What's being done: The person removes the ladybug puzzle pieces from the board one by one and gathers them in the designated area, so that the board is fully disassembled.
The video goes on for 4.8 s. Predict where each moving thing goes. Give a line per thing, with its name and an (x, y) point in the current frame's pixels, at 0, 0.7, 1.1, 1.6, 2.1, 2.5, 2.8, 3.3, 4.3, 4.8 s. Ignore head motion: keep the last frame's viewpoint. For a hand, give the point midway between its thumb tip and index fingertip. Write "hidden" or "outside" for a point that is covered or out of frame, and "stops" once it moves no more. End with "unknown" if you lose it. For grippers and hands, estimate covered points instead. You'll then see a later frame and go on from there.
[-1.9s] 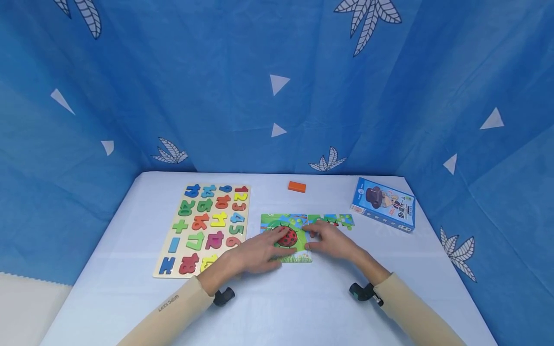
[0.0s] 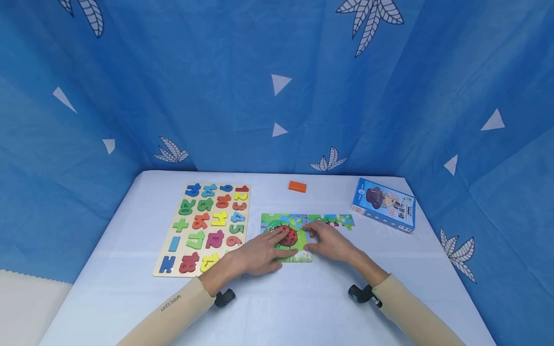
red and green edge puzzle piece: (301, 235) (300, 235) (300, 235) (303, 233) (327, 236) (343, 237) (352, 235) stops
right hand: (303, 241) (304, 235) (305, 236) (308, 234) (333, 233) (349, 232) (358, 230) (357, 231) (355, 236) (355, 236)

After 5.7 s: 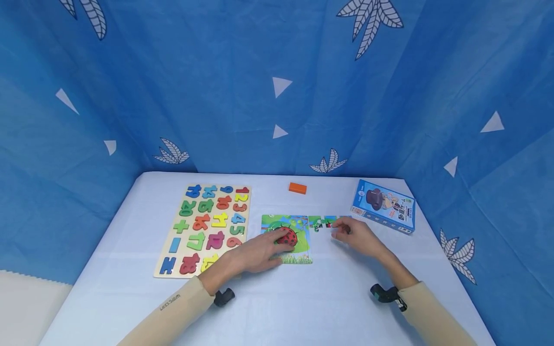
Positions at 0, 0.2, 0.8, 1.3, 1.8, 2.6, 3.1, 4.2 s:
right hand: (333, 233) (318, 234) (291, 235) (286, 235) (285, 234) (286, 232) stops

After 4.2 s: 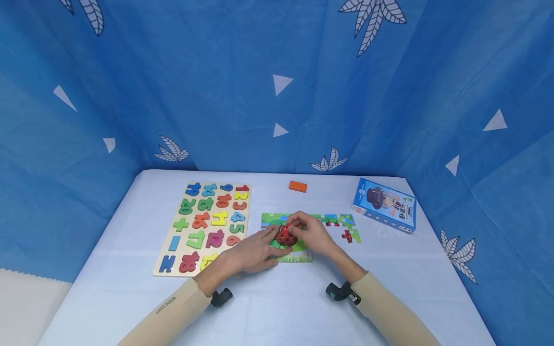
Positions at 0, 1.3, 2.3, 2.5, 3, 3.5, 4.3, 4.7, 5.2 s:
red spotted center puzzle piece: (287, 235) (337, 237) stops
right hand: (288, 228) (337, 228) (335, 228) (335, 228) (333, 229) (333, 228) (333, 229) (332, 226) (305, 234)

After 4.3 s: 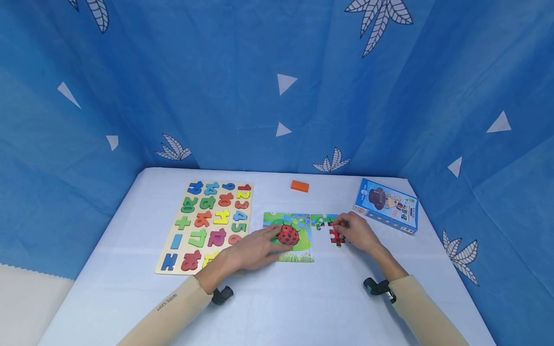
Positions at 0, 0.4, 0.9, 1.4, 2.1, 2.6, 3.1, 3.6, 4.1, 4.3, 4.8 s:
green ladybug head puzzle piece: hidden (275, 234) (275, 234) (275, 234) (275, 233) (275, 232) (275, 232) (276, 231) (279, 230) (286, 231) (313, 228)
right hand: (335, 229) (335, 226) (307, 234) (285, 237) (281, 236) (281, 235) (279, 235) (280, 236) (286, 235) (295, 231) (318, 226)

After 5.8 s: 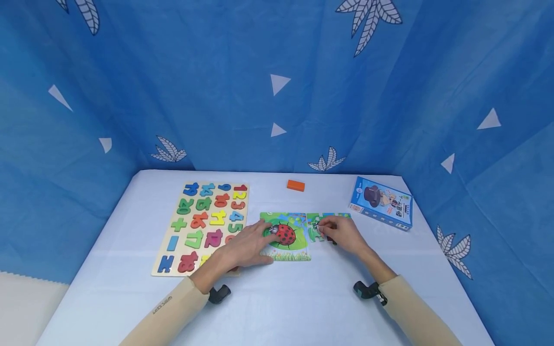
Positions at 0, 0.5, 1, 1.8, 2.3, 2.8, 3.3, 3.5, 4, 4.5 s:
right hand: (319, 229) (319, 231) (320, 231) (320, 231) (320, 231) (319, 231) (303, 246) (302, 249) stops

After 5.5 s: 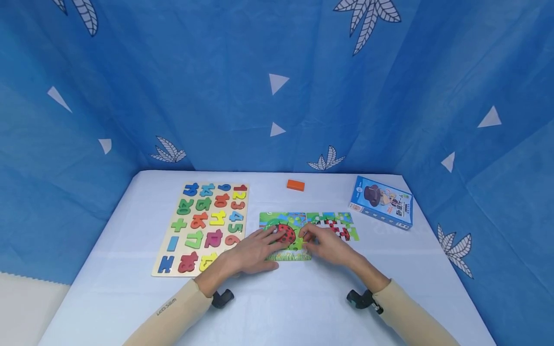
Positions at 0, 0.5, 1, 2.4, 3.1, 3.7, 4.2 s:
green grass corner puzzle piece: (302, 249) (315, 248) (349, 246) (355, 249) stops
right hand: (301, 244) (317, 243) (351, 241) (356, 244) unknown

